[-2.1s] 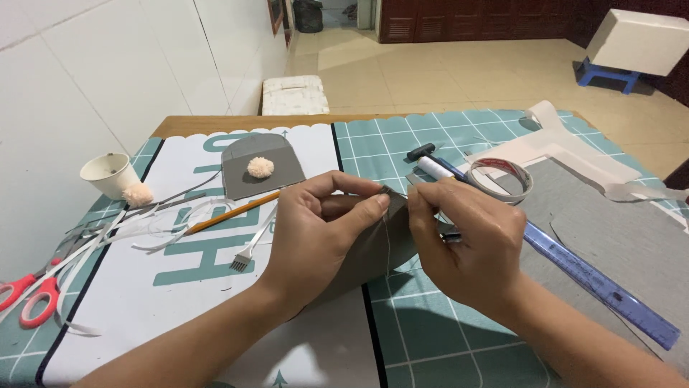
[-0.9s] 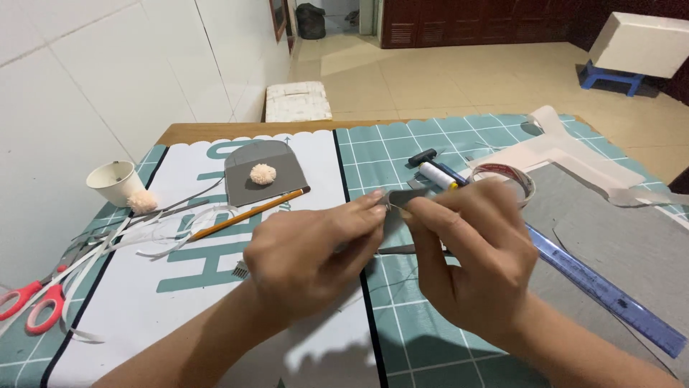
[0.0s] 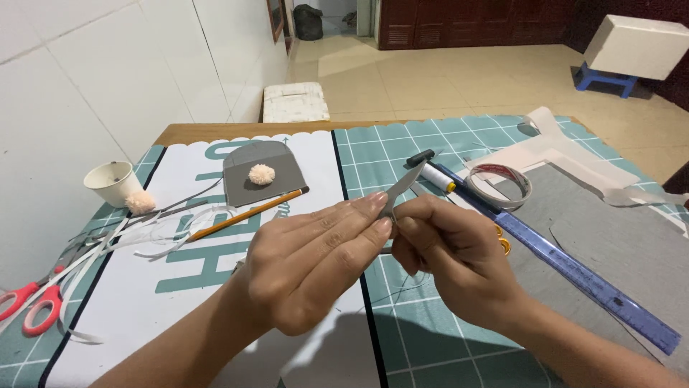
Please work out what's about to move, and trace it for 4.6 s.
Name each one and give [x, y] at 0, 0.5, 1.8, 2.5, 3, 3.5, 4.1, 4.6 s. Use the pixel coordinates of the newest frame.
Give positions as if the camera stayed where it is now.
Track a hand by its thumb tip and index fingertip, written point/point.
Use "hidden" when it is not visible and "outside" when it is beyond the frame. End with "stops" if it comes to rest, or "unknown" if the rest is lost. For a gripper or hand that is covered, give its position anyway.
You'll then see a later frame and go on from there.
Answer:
two-tone grey rectangular fabric piece: [392, 196] [392, 198] [367, 227] [345, 300] [369, 305] [352, 291] [339, 283] [341, 278]
sewing needle with thread: [393, 218] [392, 218] [414, 199] [398, 203] [389, 205] [508, 114] [611, 84] [535, 118]
left hand: [361, 252]/[383, 223] [361, 255]/[384, 228] [382, 221]/[403, 205] [379, 216]/[370, 211] [383, 209]/[377, 225] [373, 210]/[362, 218] [358, 207]/[345, 203] [357, 207]/[356, 204]
right hand: [407, 220]/[397, 243] [408, 221]/[403, 247] [428, 195]/[420, 230] [421, 184]/[407, 161] [394, 199]/[394, 205] [497, 109]/[506, 126] [619, 79]/[613, 97] [535, 115]/[532, 111]

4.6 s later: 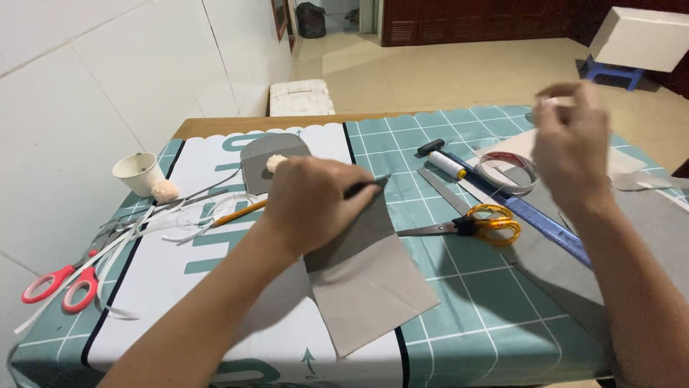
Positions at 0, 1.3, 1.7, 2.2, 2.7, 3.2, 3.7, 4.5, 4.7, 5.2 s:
two-tone grey rectangular fabric piece: [357, 254] [351, 234] [345, 218] [347, 204] [387, 212] [373, 212] [359, 185] [319, 214] [327, 212] [335, 260]
sewing needle with thread: [541, 101] [388, 236] [388, 261] [402, 273] [403, 194] [400, 212] [388, 251] [599, 63] [654, 57] [556, 87]
orange-handled scissors: [466, 226] [466, 226] [466, 226] [466, 226] [466, 226] [466, 226] [466, 226] [466, 226] [465, 224] [452, 222]
left hand: [372, 187]/[371, 185] [354, 169]/[351, 169] [348, 158]/[342, 157] [342, 145]/[334, 145] [391, 183]/[394, 176] [375, 171]/[384, 163] [350, 137]/[346, 132] [321, 146]/[316, 146] [316, 143]/[316, 143] [353, 178]/[345, 178]
right hand: [541, 98]/[539, 95] [403, 232]/[382, 231] [401, 253]/[383, 260] [407, 266]/[392, 277] [416, 197]/[399, 201] [407, 210]/[395, 218] [394, 249]/[389, 261] [606, 67]/[603, 69] [654, 51]/[648, 77] [562, 77]/[572, 75]

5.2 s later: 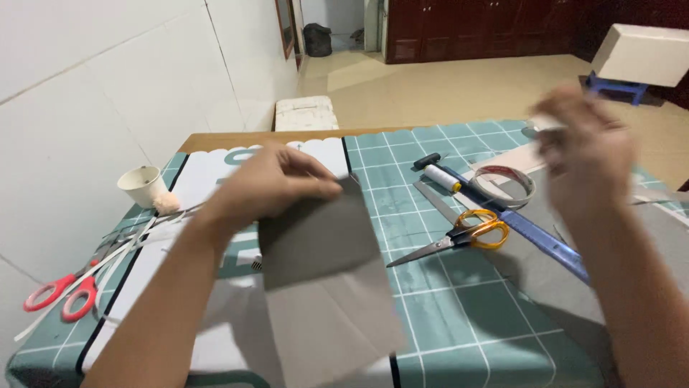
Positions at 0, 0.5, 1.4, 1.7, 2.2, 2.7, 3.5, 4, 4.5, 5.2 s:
two-tone grey rectangular fabric piece: [323, 275] [358, 295] [356, 294] [357, 296] [365, 275] [376, 271] [384, 274] [372, 217] [378, 188] [374, 192]
sewing needle with thread: [540, 106] [387, 209] [387, 210] [386, 210] [383, 204] [387, 206] [390, 205] [393, 195] [391, 197] [388, 199]
left hand: [341, 193]/[334, 193] [378, 217]/[368, 219] [375, 219]/[372, 217] [376, 220]/[372, 218] [367, 203]/[370, 215] [376, 210]/[369, 222] [377, 216]/[380, 208] [363, 180]/[368, 184] [370, 196]/[373, 195] [368, 186]/[366, 187]
right hand: [545, 96]/[555, 93] [394, 210]/[396, 215] [398, 213]/[394, 216] [399, 215]/[395, 218] [396, 209]/[390, 221] [395, 206]/[391, 223] [394, 205]/[394, 222] [406, 189]/[391, 216] [411, 183]/[412, 155] [480, 146]/[481, 132]

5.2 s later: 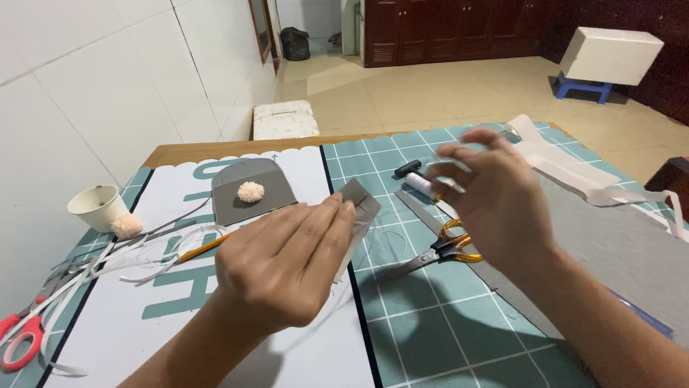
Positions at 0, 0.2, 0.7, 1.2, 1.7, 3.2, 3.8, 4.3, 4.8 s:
two-tone grey rectangular fabric piece: [355, 216] [357, 206] [362, 205] [359, 210] [329, 226] [328, 220] [348, 241] stops
sewing needle with thread: [371, 219] [370, 220] [373, 218] [410, 179] hidden [382, 221] [384, 215] [373, 228] [373, 225]
left hand: [348, 210]/[347, 210] [361, 218]/[351, 212] [365, 223]/[360, 217] [358, 217]/[350, 218] [318, 184]/[318, 189] [301, 179]/[307, 182] [362, 218]/[358, 218] [369, 226]/[367, 229] [369, 227]/[367, 238]
right hand: [466, 157]/[466, 143] [377, 234]/[371, 218] [376, 227]/[375, 186] [423, 202]/[423, 188] [473, 150]/[486, 151] [400, 226]/[399, 242] [393, 217]/[392, 228] [375, 235]/[378, 252] [378, 234]/[382, 254]

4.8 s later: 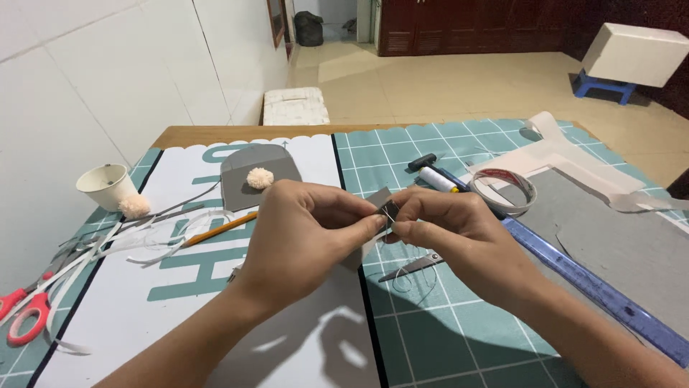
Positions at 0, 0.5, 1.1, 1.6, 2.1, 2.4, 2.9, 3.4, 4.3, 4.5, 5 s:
two-tone grey rectangular fabric piece: [368, 228] [369, 228] [364, 198] [362, 198] [365, 193] [368, 192] [375, 193] stops
left hand: [386, 218]/[383, 230] [386, 219]/[381, 225] [369, 217]/[370, 210] [373, 245]/[378, 218] [373, 247]/[381, 217] [376, 248]/[381, 217] [369, 254]/[384, 222] [366, 254]/[384, 222] [367, 255]/[385, 222] [373, 247]/[387, 223] [376, 248]/[389, 226]
right hand: [395, 226]/[398, 246] [397, 224]/[404, 249] [392, 223]/[389, 247] [399, 225]/[392, 236] [398, 227]/[391, 239] [399, 227]/[390, 238] [418, 229]/[394, 216] [420, 235]/[400, 217] [411, 232]/[394, 221] [416, 230]/[399, 221] [413, 231]/[397, 227]

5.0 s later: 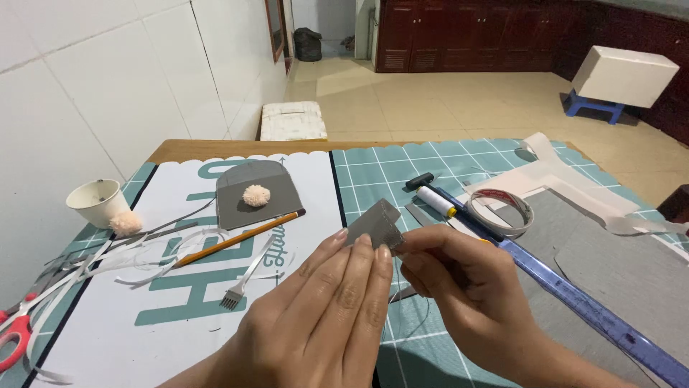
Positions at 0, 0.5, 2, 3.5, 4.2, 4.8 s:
two-tone grey rectangular fabric piece: [375, 227] [382, 233] [372, 257] [369, 225] [346, 283] [358, 263]
sewing needle with thread: [399, 246] [403, 244] [389, 238] hidden [477, 161] [554, 148]
left hand: [376, 282]/[390, 258] [362, 312]/[388, 260] [367, 246]/[368, 231] [369, 235]/[376, 235] [389, 281]/[396, 281] [369, 288]/[369, 285]
right hand: [412, 258]/[396, 254] [408, 263]/[391, 257] [394, 242]/[404, 268] [405, 213]/[397, 202] [481, 153]/[481, 164] [554, 155]/[559, 150]

